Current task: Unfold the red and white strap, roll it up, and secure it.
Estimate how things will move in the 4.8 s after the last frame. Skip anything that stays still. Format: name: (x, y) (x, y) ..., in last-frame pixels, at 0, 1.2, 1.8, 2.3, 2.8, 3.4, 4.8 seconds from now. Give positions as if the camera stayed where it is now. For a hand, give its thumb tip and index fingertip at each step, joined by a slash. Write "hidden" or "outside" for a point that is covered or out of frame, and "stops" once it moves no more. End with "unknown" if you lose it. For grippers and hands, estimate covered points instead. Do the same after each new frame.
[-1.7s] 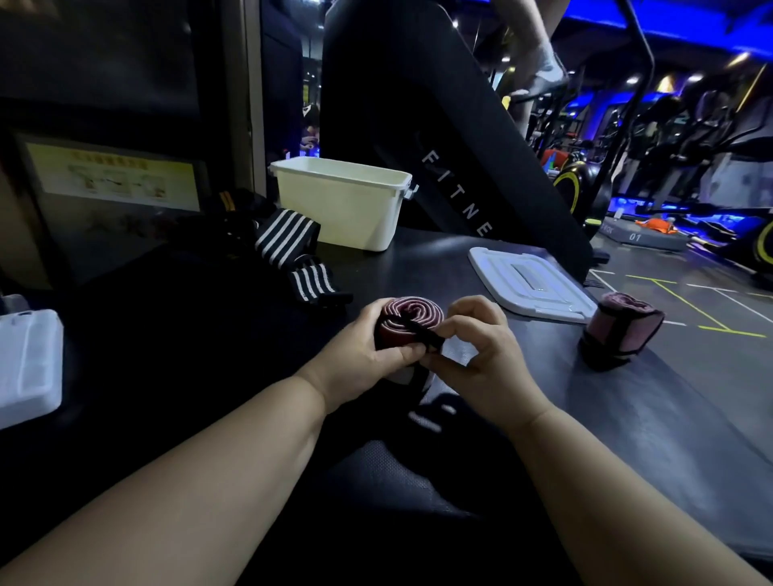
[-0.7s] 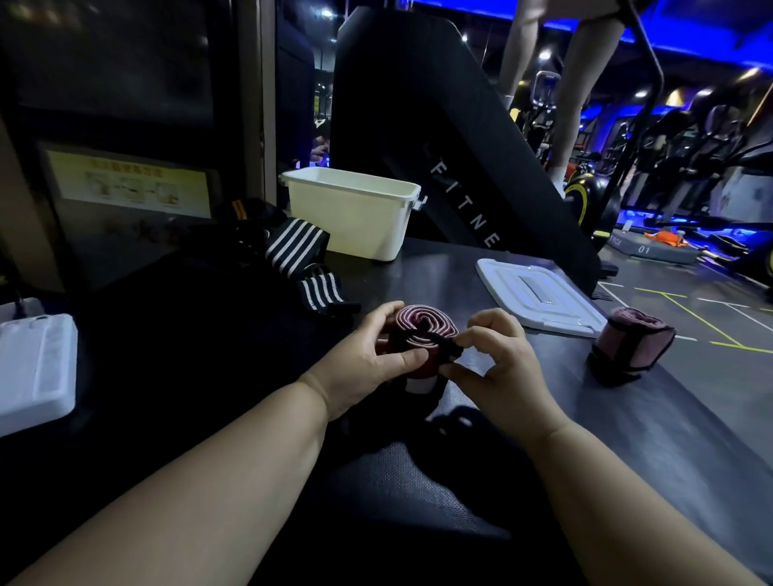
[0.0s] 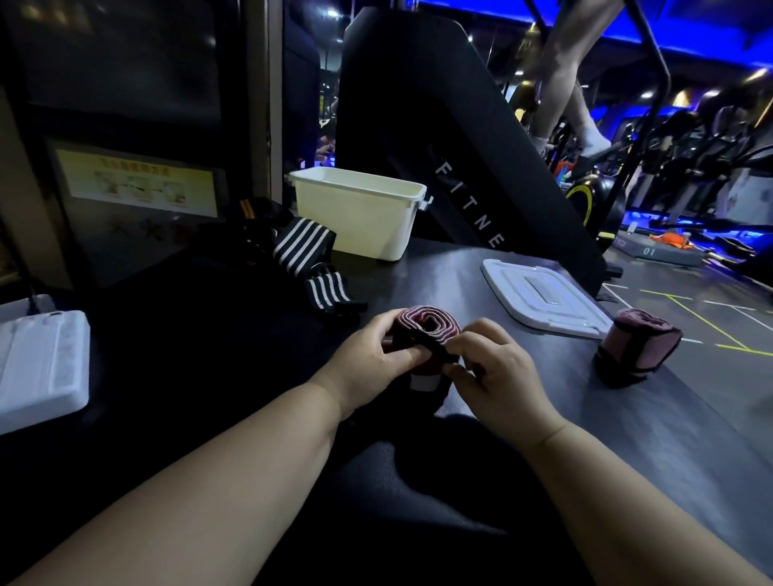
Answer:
red and white strap: (425, 342) (433, 340) (430, 340) (435, 342) (441, 346) (442, 352) (427, 334)
left hand: (438, 352)/(425, 314) (437, 345)/(428, 314) (428, 340)/(431, 317) (426, 345)/(437, 316) (443, 336)/(439, 312) (453, 373)/(432, 312) (400, 313)/(407, 310)
right hand: (451, 362)/(445, 350) (436, 358)/(443, 350) (444, 363)/(436, 340) (446, 343)/(465, 305) (447, 350)/(453, 336) (441, 364)/(449, 318) (437, 365)/(443, 333)

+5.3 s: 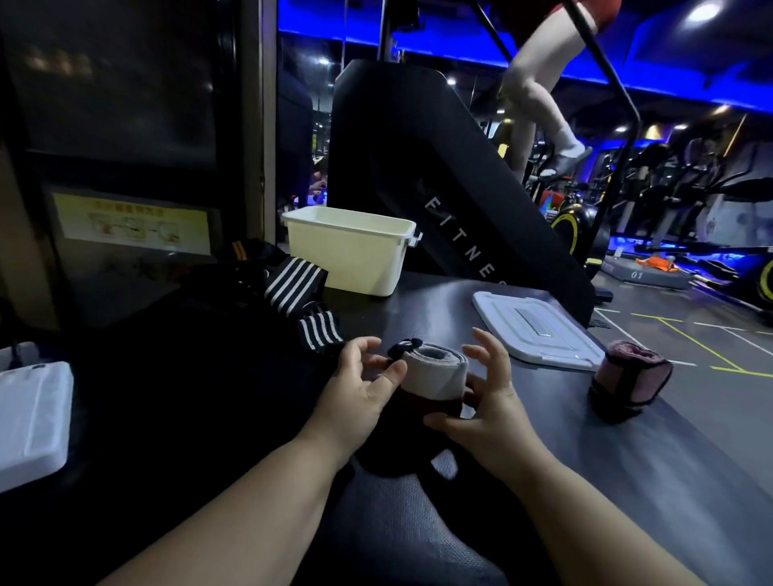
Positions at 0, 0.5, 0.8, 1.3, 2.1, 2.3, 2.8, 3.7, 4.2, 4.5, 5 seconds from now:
red and white strap: (431, 381) (433, 398) (433, 399) (434, 412) (438, 421) (432, 418) (428, 417) (433, 418) (430, 416) (439, 399) (441, 399)
left hand: (400, 364)/(385, 342) (426, 374)/(424, 348) (445, 447)/(428, 351) (441, 458)/(437, 364) (425, 366)/(425, 369) (411, 365)/(420, 372) (400, 355)/(403, 367) (389, 355)/(387, 381) (409, 353)/(383, 384) (420, 375)/(396, 408) (422, 395)/(405, 404)
right hand: (424, 424)/(468, 331) (463, 360)/(445, 346) (454, 365)/(447, 366) (466, 360)/(469, 362) (463, 422)/(429, 373) (439, 470)/(421, 380) (436, 471)/(429, 346) (443, 475)/(422, 368) (435, 464)/(419, 382) (434, 447)/(435, 372) (462, 447)/(446, 369)

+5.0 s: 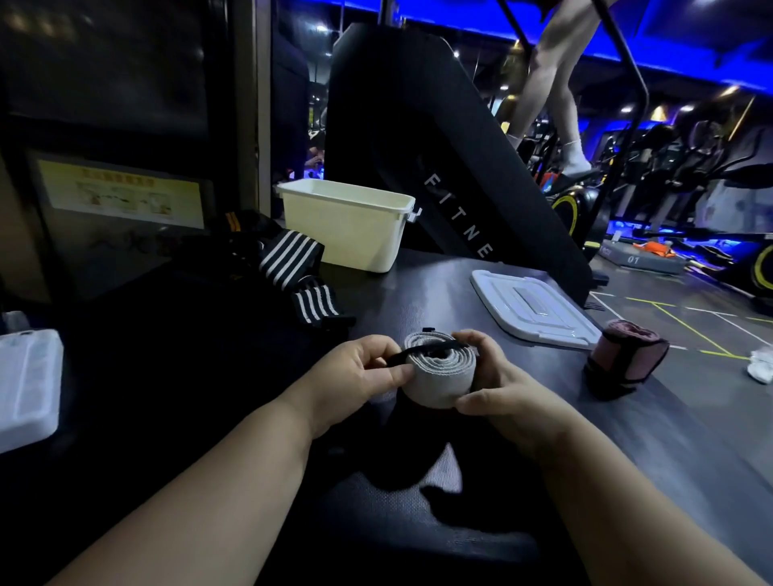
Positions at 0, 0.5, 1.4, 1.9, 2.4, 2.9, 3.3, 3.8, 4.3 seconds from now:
red and white strap: (438, 372) (446, 383) (441, 357) (437, 361) (437, 357) (439, 353) (431, 354) stops
left hand: (419, 368)/(401, 377) (425, 383)/(415, 378) (418, 371)/(410, 362) (409, 362)/(406, 349) (414, 370)/(412, 354) (419, 373)/(418, 362) (419, 362)/(406, 349) (415, 369)/(416, 353) (420, 354)/(423, 374)
right hand: (459, 419)/(443, 344) (446, 427)/(436, 357) (416, 389)/(448, 342) (432, 375)/(441, 341) (430, 364)/(444, 338) (426, 373)/(448, 336) (432, 379)/(442, 332) (435, 364)/(438, 332) (435, 361)/(443, 335)

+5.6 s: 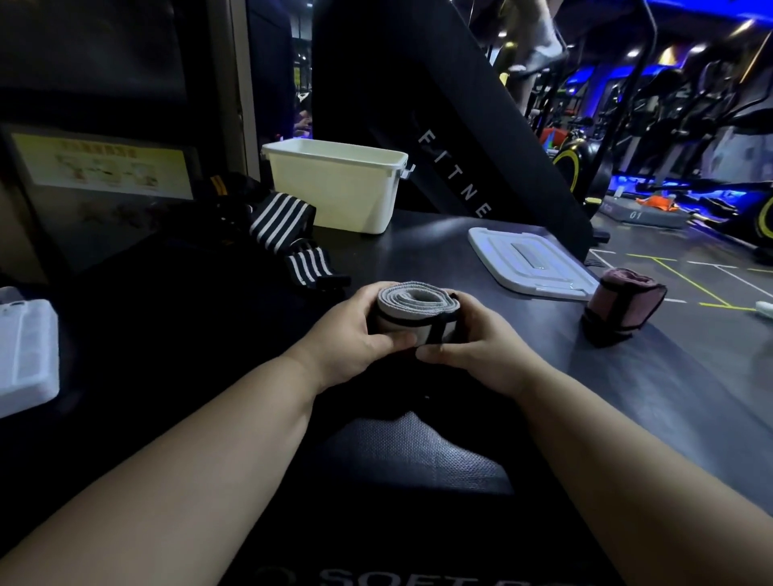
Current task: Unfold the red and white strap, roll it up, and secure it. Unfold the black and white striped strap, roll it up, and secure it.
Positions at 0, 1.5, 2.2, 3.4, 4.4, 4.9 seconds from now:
red and white strap: (415, 317) (418, 320) (520, 343) (648, 329) (654, 334) (654, 334)
left hand: (411, 339)/(406, 287) (409, 357)/(404, 308) (525, 389)/(508, 334) (656, 355)/(634, 311) (360, 290)/(347, 282) (284, 264)/(284, 264)
right hand: (418, 353)/(423, 299) (423, 364)/(426, 312) (537, 396)/(526, 334) (656, 359)/(669, 313) (391, 288)/(400, 296) (305, 283)/(326, 287)

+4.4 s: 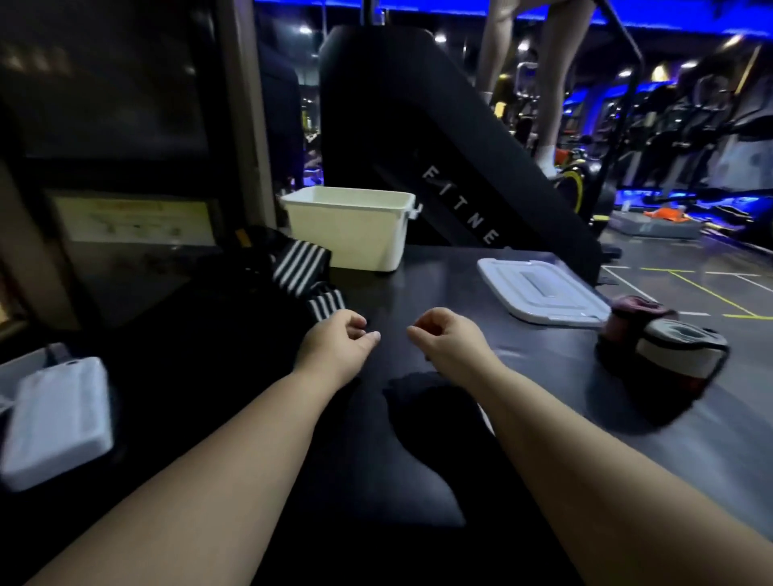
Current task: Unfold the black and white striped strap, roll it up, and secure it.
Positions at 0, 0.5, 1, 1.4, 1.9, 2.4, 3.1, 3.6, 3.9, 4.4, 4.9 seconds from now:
black and white striped strap: (307, 280) (311, 288) (343, 321) (336, 322) (346, 357) (382, 434) (390, 436) (390, 436) (407, 436) (407, 436) (413, 449)
left hand: (376, 331)/(364, 323) (305, 310)/(304, 309) (326, 315)/(323, 302) (358, 333)/(363, 321) (406, 381)/(404, 349) (461, 425)/(418, 415) (488, 421)/(453, 422) (495, 419)/(459, 415) (499, 416)/(462, 411) (484, 412)/(457, 411) (415, 418)/(387, 422)
right hand: (406, 328)/(415, 335) (324, 325)/(344, 328) (375, 340)/(399, 329) (366, 366)/(379, 342) (430, 402)/(441, 394) (536, 452)/(516, 413) (557, 448)/(581, 433) (598, 442)/(599, 434) (646, 442)/(638, 435) (497, 430)/(498, 404) (496, 440)/(488, 403)

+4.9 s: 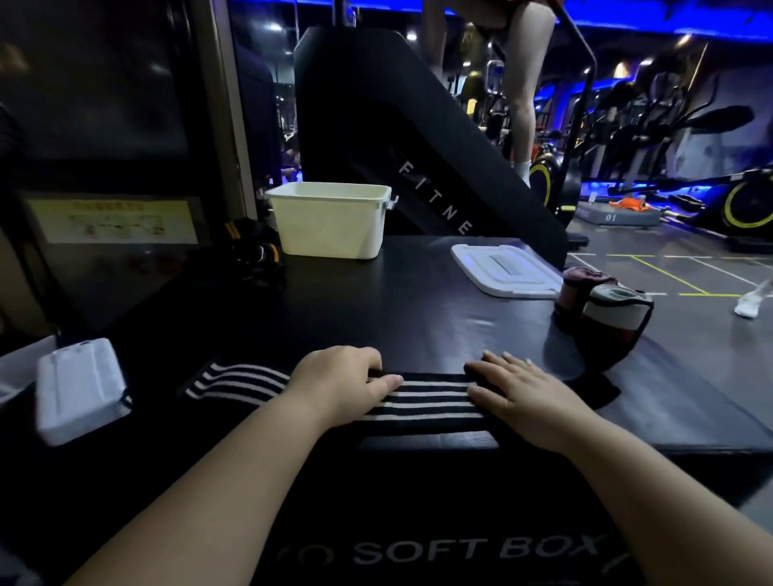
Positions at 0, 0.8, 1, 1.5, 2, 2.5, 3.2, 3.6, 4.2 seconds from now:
black and white striped strap: (399, 402) (387, 400) (384, 402) (380, 403) (384, 394) (374, 387) (374, 387) hidden hidden
left hand: (399, 372)/(375, 378) (372, 371)/(353, 368) (344, 374)/(339, 358) (316, 426)/(314, 367) (305, 403)/(293, 354) (293, 380)/(283, 353) (245, 247)/(248, 257) (258, 253)/(257, 257) (263, 240)/(264, 238)
right hand: (467, 388)/(461, 361) (425, 409)/(410, 360) (425, 408)/(409, 359) (412, 417)/(410, 361) (405, 413)/(413, 357) (399, 397)/(410, 356) (290, 263)/(290, 268) (274, 254)/(269, 251) (276, 241)/(275, 239)

